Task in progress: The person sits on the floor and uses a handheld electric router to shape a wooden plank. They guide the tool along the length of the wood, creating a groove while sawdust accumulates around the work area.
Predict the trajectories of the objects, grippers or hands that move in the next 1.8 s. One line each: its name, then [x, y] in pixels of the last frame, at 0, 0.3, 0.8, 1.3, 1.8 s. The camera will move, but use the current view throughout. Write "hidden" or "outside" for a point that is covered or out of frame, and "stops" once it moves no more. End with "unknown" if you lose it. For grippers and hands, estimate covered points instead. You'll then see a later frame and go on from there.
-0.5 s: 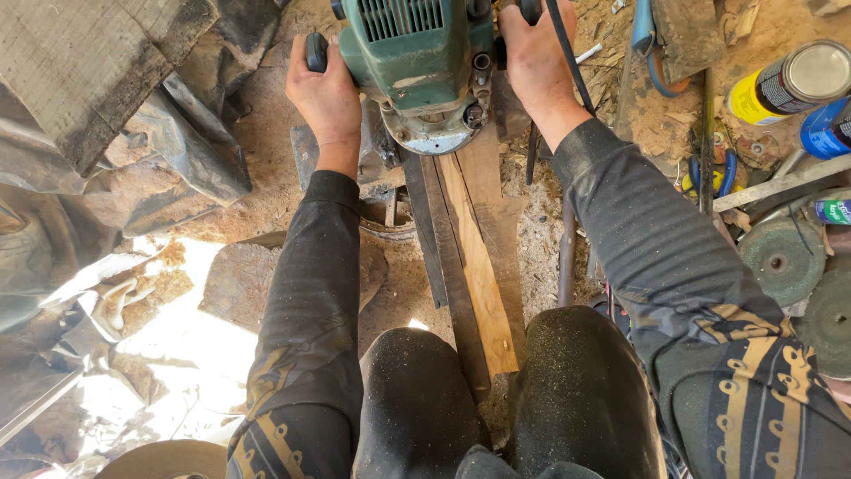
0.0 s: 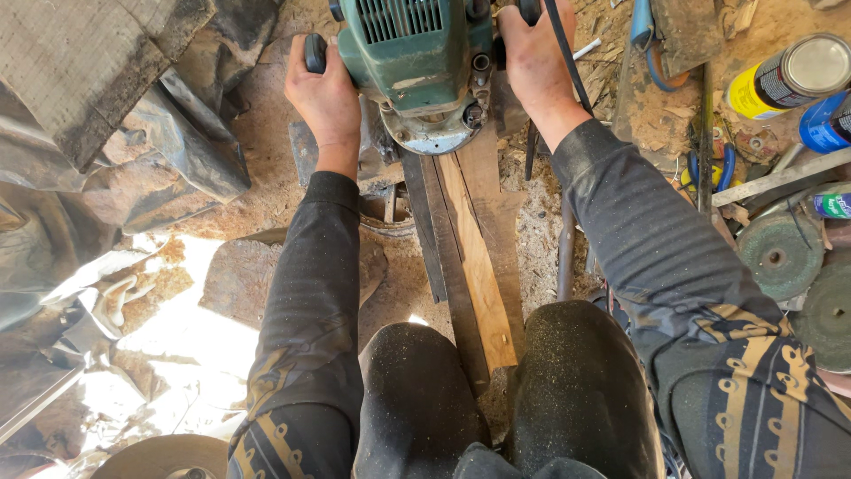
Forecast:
green electric router: [418, 64] [417, 69] [418, 76] [418, 81] [417, 68]

